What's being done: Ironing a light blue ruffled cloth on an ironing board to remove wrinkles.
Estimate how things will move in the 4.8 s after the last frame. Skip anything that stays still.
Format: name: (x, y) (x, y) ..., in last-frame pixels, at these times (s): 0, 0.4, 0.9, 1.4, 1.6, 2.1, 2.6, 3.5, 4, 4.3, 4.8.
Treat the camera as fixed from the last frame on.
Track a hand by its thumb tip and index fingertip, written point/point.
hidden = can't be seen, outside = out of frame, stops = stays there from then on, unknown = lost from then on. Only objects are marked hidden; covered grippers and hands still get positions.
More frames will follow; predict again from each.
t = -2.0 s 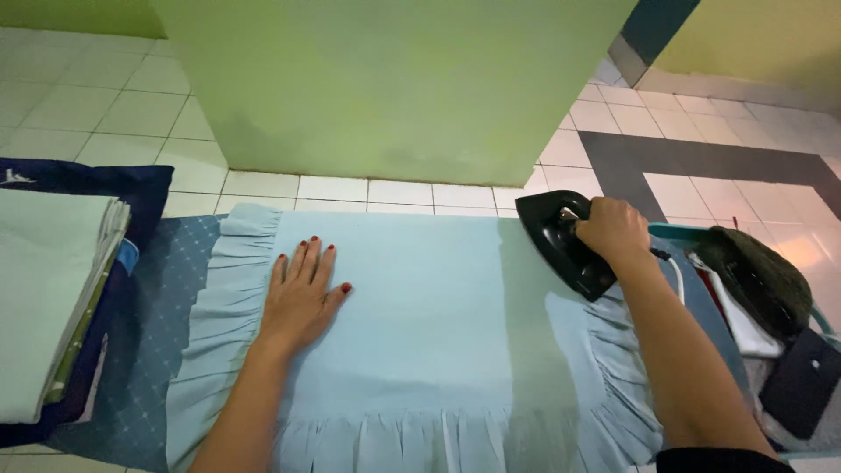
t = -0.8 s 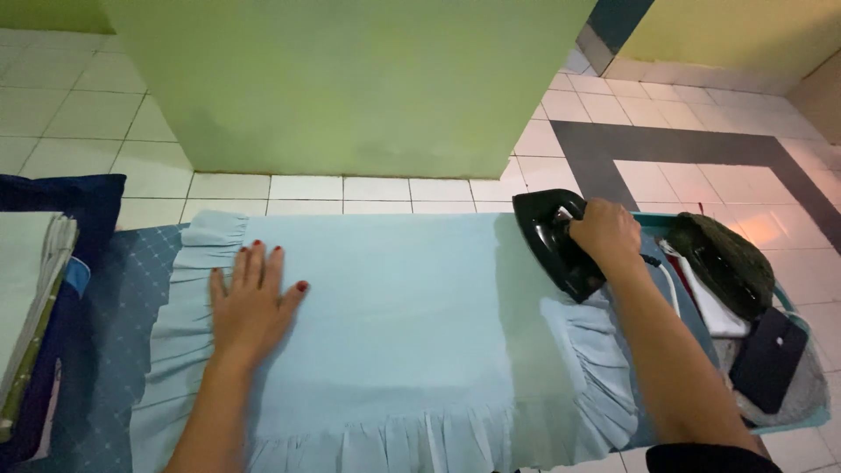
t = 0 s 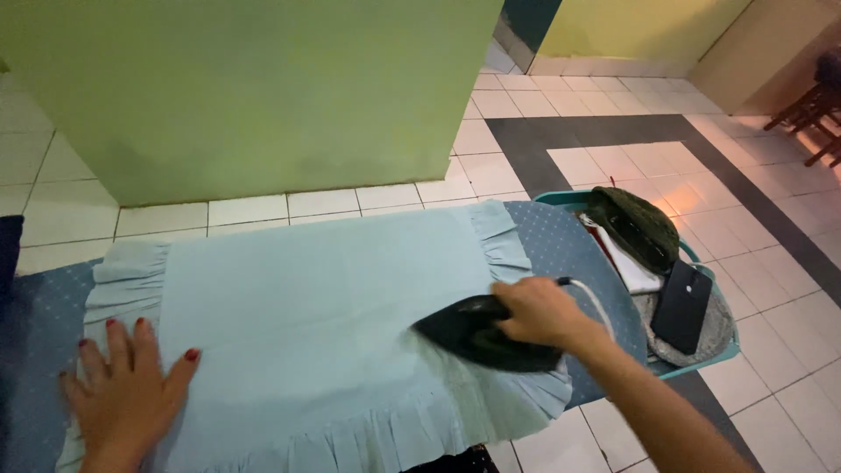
black clothes iron: (489, 332) (301, 353) (265, 350) (496, 304) (564, 306) (587, 303) stops
light blue ruffled cloth: (328, 335) (328, 335) (328, 335) (324, 333) (324, 334) (329, 335) (334, 336) (363, 341) (353, 348) (346, 353) (330, 364)
left hand: (192, 351)/(138, 327) (32, 402)/(7, 369) (75, 364)/(37, 363) (93, 364)/(62, 381) (106, 368)/(80, 383) (185, 394)/(126, 407) (176, 418)/(119, 462) outside/(155, 468) unknown
right hand: (500, 320)/(500, 308) (313, 333)/(309, 320) (276, 329)/(271, 319) (503, 290)/(504, 276) (569, 292)/(580, 281) (507, 355)/(526, 335) (502, 353)/(531, 333) (543, 379)/(528, 370) unknown

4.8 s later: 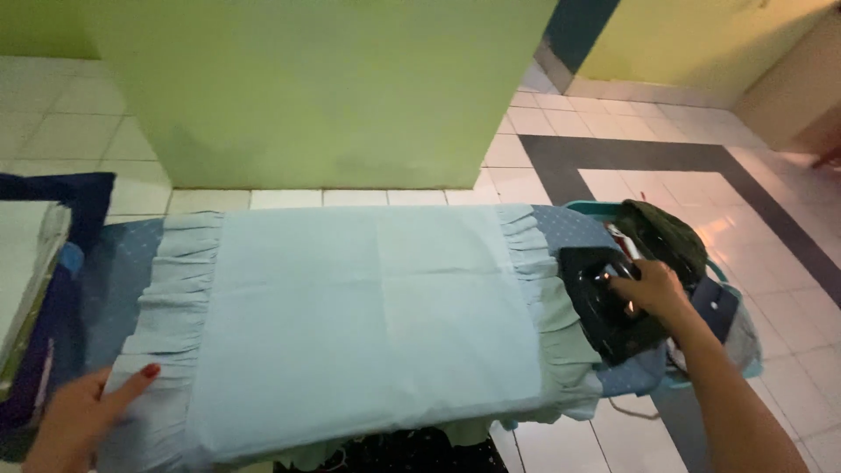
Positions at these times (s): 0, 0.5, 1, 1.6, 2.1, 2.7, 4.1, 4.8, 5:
black clothes iron: (610, 301) (477, 331) (255, 336) (427, 322) (334, 325) (351, 304) (246, 242) (264, 263) (291, 290)
light blue ruffled cloth: (365, 326) (360, 316) (354, 306) (349, 320) (315, 316) (331, 314) (295, 300) (307, 293) (313, 288)
left hand: (157, 367)/(143, 374) (151, 318)/(146, 322) (107, 321)/(120, 319) (153, 327)/(147, 339) (131, 323)/(125, 325) (134, 324)/(122, 329) (135, 323)/(135, 327) stops
right hand: (617, 285)/(626, 287) (482, 324)/(485, 304) (244, 325)/(255, 303) (429, 313)/(434, 296) (330, 311)/(339, 296) (353, 293)/(358, 273) (238, 224)/(244, 215) (265, 248)/(267, 233) (300, 274)/(297, 258)

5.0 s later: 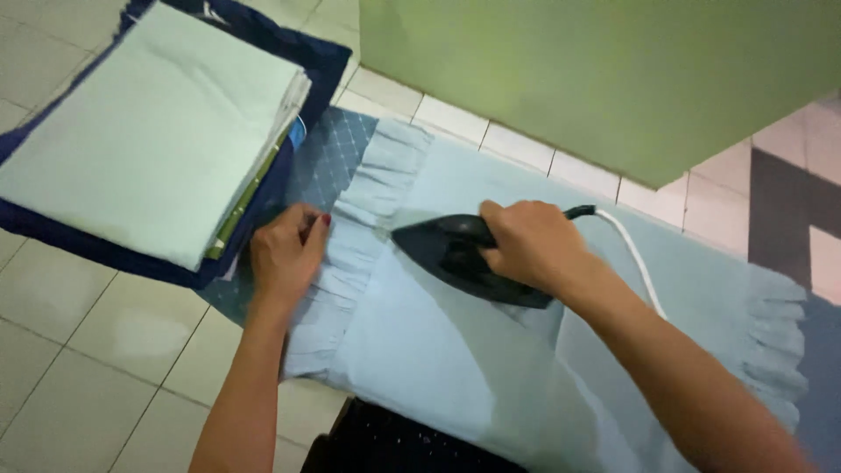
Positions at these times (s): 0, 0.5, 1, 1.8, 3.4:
black clothes iron: (473, 258) (644, 261) (618, 349) (659, 407) outside
light blue ruffled cloth: (532, 300) (534, 305) (550, 314) (568, 330) (568, 330)
left hand: (324, 220)/(321, 222) (326, 217)/(323, 217) (326, 217)/(321, 217) (563, 282)/(561, 241) (379, 214)/(342, 171)
right hand: (494, 248)/(497, 228) (657, 248)/(671, 244) (651, 349)/(657, 330) (669, 400)/(671, 371) (805, 370)/(840, 380)

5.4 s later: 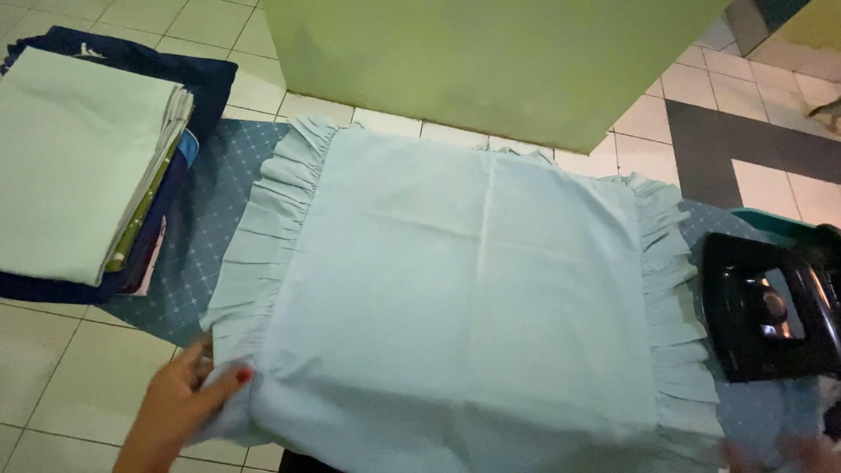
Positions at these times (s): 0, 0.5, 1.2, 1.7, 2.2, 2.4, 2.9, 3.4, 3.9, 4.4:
black clothes iron: (769, 309) (765, 300) (575, 342) (321, 302) (410, 282) (528, 289) (596, 294) (384, 227) (350, 203) (586, 215)
light blue ruffled cloth: (470, 296) (452, 303) (411, 276) (387, 263) (409, 271) (409, 274) (405, 270) (393, 267) (395, 273) (399, 285)
left hand: (253, 362)/(218, 335) (266, 238)/(254, 242) (248, 227)/(249, 236) (207, 216)/(218, 219) (243, 219)/(231, 226) (257, 231)/(237, 234) (245, 233)/(231, 254) (232, 239)/(221, 259) (226, 246)/(218, 264) (226, 251)/(217, 268)

